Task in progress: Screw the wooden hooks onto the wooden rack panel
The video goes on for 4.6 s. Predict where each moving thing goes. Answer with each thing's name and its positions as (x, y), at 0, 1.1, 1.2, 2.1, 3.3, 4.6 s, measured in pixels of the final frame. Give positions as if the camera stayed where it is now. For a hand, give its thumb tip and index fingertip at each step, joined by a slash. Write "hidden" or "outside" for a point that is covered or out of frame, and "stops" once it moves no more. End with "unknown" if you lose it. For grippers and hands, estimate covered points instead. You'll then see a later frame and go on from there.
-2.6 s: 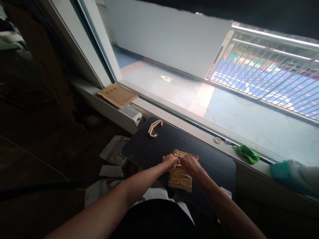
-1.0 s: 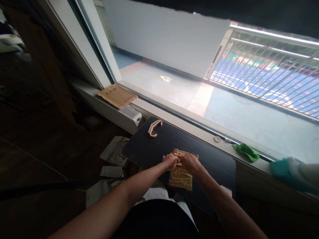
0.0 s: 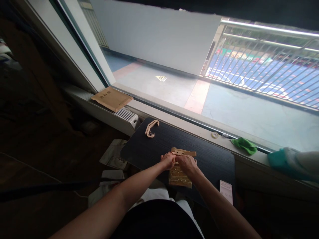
small dark screwdriver: hidden hidden hidden hidden (229, 186) (180, 162)
right hand: (180, 160)/(179, 163) (181, 158)/(178, 162) (181, 158)/(179, 161) (181, 159)/(180, 162) (229, 189)/(229, 187) (183, 166)/(180, 165)

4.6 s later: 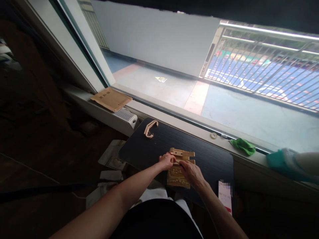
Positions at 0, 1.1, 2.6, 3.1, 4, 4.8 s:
small dark screwdriver: (178, 163) (178, 163) (175, 157) hidden hidden hidden
right hand: (182, 166)/(179, 165) (181, 165)/(178, 165) (179, 160)/(177, 161) stops

